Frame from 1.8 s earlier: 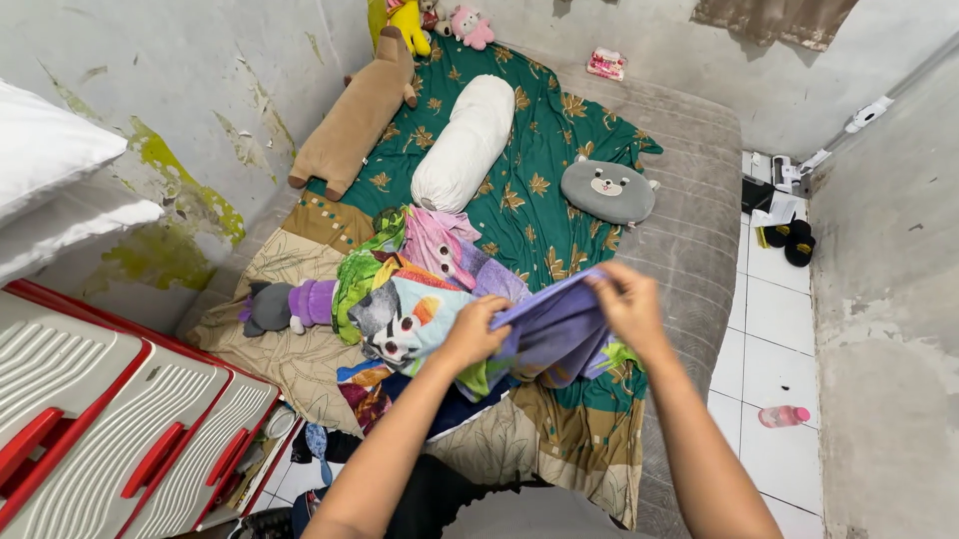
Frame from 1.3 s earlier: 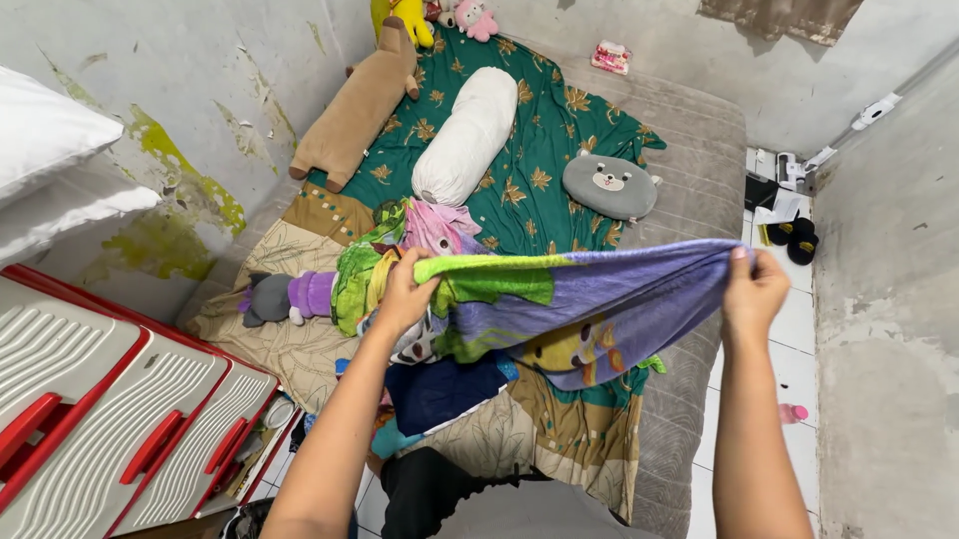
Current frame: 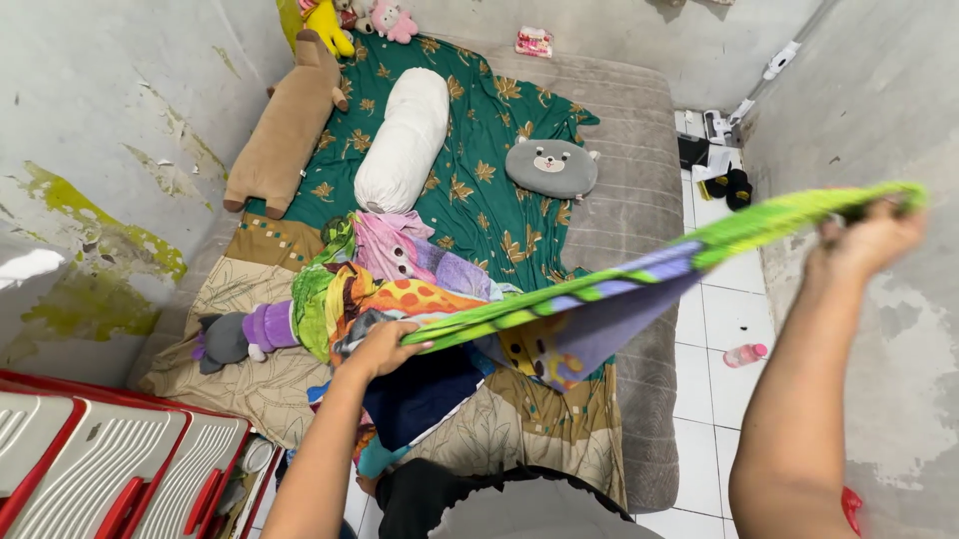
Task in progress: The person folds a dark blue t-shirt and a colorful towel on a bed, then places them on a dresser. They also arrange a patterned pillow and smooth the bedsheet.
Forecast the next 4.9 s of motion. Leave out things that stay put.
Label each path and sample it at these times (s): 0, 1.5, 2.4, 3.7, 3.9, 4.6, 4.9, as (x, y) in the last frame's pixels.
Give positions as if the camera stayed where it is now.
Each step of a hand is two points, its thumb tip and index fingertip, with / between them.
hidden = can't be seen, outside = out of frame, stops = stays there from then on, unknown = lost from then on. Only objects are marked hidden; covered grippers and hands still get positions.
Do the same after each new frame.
colorful green and purple patterned towel: (547, 314) (588, 291) (523, 279) (462, 361) (470, 356) (476, 359) (477, 367)
left hand: (427, 347)/(418, 340) (381, 315)/(380, 301) (443, 312)/(434, 298) (457, 273)/(460, 258) (470, 275)/(474, 269) (507, 276)/(504, 273) (505, 273)/(504, 264)
right hand: (897, 189)/(902, 185) (913, 157)/(879, 149) (655, 187)/(654, 178) (494, 296)/(483, 299) (514, 272)/(503, 272) (510, 274)/(520, 267) (506, 297)/(516, 277)

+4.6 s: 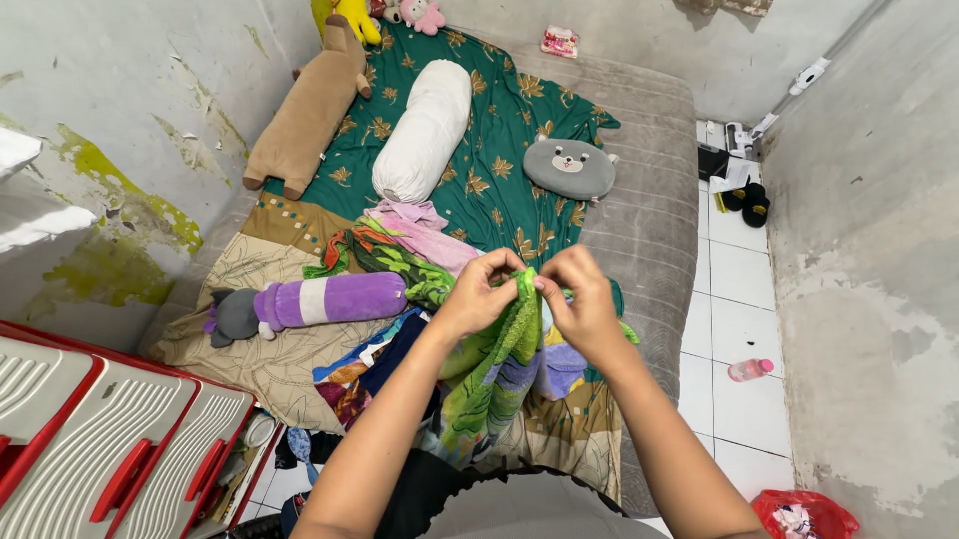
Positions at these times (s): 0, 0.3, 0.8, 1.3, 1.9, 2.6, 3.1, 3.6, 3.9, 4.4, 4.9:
colorful green and purple patterned towel: (491, 359) (492, 367) (519, 360) (562, 368) (611, 362) (614, 311) (614, 312) (604, 277) (597, 258) (588, 325) (559, 347)
left hand: (527, 281)/(524, 278) (525, 278)/(525, 268) (572, 311)/(559, 301) (606, 335)/(605, 331) (576, 350)/(571, 345) (515, 242)/(511, 232) (523, 255)/(508, 251) (488, 159)/(491, 154) (481, 137)/(482, 133) (560, 258)/(561, 253) (572, 297)/(570, 283)
right hand: (532, 278)/(541, 272) (525, 301)/(537, 282) (587, 283)/(579, 282) (690, 288)/(678, 281) (889, 269)/(886, 269) outside (953, 278)/(929, 272) (895, 240)/(886, 242) (886, 226)/(875, 228) (781, 251)/(766, 253) (587, 300)/(598, 299)

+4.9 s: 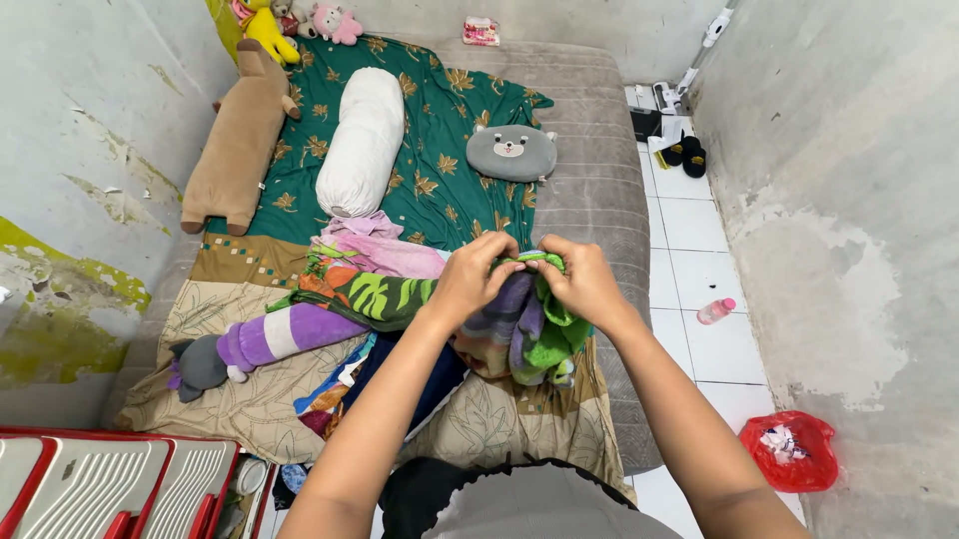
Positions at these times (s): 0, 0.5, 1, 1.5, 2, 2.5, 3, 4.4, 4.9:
colorful green and purple patterned towel: (517, 314) (531, 314) (575, 313) (590, 284) (595, 285) (586, 303) (592, 315) (532, 309) (652, 280)
left hand: (518, 263)/(513, 250) (536, 281)/(533, 274) (565, 291)/(554, 282) (498, 210)/(492, 189) (485, 227)/(481, 218) (480, 259)/(464, 244) (491, 283)/(483, 267) (538, 263)/(532, 242) (528, 278)/(531, 263)
right hand: (533, 262)/(545, 258) (591, 257)/(589, 243) (725, 235)/(712, 224) (810, 208)/(804, 217) (805, 210)/(807, 217) (770, 232)/(778, 238) (757, 248)/(763, 253) (608, 215)/(603, 203) outside

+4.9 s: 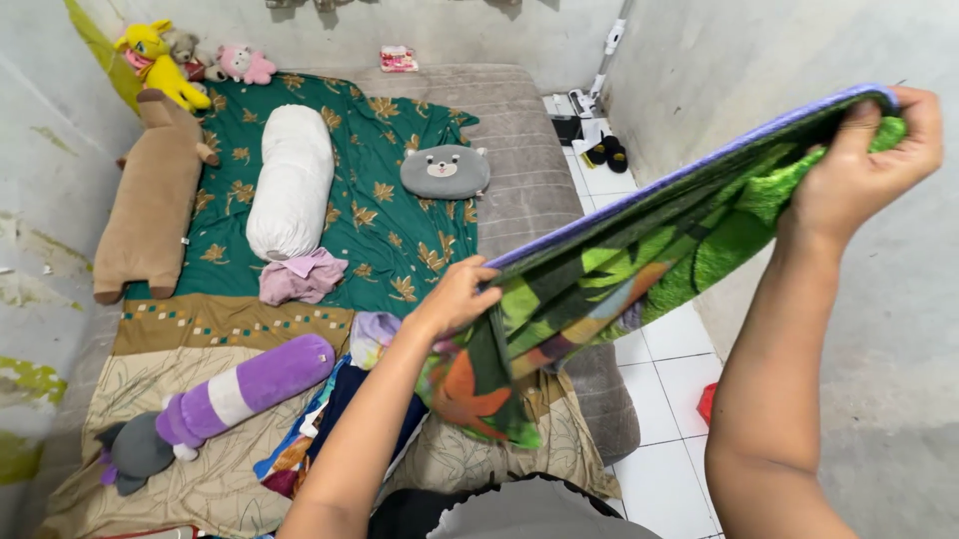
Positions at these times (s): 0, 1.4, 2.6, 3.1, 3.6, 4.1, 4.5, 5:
colorful green and purple patterned towel: (614, 277) (541, 308) (534, 264) (517, 255) (490, 282) (480, 355) (505, 325) (486, 318)
left hand: (499, 290)/(500, 274) (458, 233)/(459, 226) (477, 304)/(471, 294) (384, 269)/(373, 266) (361, 248)/(356, 240) (484, 296)/(479, 269) (436, 326)/(425, 308) (389, 281)/(377, 273)
right hand: (862, 102)/(871, 104) (704, 205)/(723, 173) (614, 75)/(615, 82) (677, 59)/(683, 62) (639, 137)/(650, 134) (491, 290)/(493, 284) (545, 237)/(545, 238) (539, 246)/(544, 247)

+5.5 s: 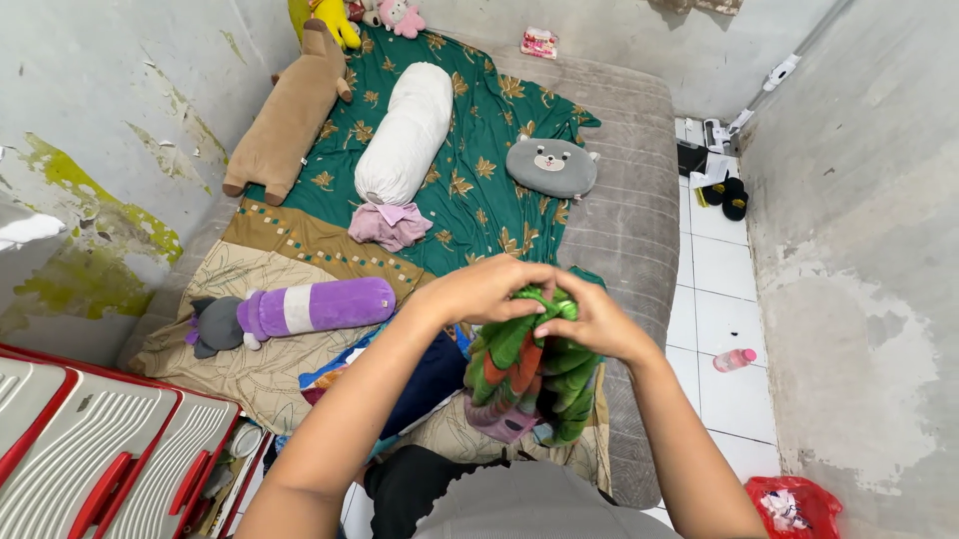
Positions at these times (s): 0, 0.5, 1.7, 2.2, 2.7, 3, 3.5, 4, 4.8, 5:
colorful green and purple patterned towel: (532, 367) (525, 351) (517, 359) (530, 354) (533, 358) (536, 362) (536, 364) (536, 366) (571, 280) (588, 274)
left hand: (537, 312)/(541, 296) (522, 292)/(507, 257) (516, 299)/(509, 290) (496, 265)/(478, 263) (545, 286)/(536, 282) (550, 293)/(546, 284) (556, 294)/(558, 280) (560, 288)/(571, 279) (592, 216)/(579, 189) (576, 264)/(577, 252)
right hand: (540, 331)/(539, 283) (540, 309)/(536, 306) (547, 302)/(530, 300) (627, 284)/(641, 267) (560, 299)/(562, 282) (559, 306)/(568, 284) (560, 303)/(570, 289) (568, 299)/(572, 280) (667, 133)/(642, 140) (721, 110)/(701, 107)

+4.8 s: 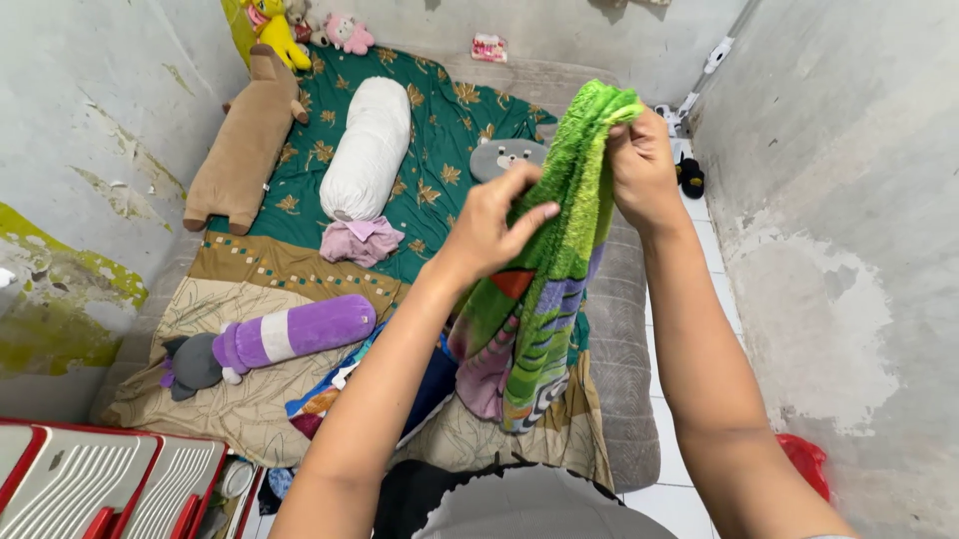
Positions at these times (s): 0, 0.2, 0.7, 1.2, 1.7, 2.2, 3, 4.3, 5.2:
colorful green and purple patterned towel: (542, 269) (559, 261) (543, 257) (568, 250) (566, 254) (575, 256) (562, 258) (552, 243) (510, 304)
left hand: (554, 204)/(539, 179) (546, 253)/(546, 240) (441, 238)/(434, 235) (506, 307)/(516, 298) (538, 280)/(535, 280) (574, 318)/(557, 303) (444, 270)/(449, 257) (390, 230)/(395, 214) (497, 239)/(488, 213)
right hand: (616, 114)/(593, 124) (665, 86)/(646, 85) (739, 25)/(697, 37) (708, 19)/(672, 39) (719, 42)/(675, 51) (713, 41)/(670, 55) (737, 29)/(702, 51) (764, 77)/(739, 88) (571, 230)/(581, 209)

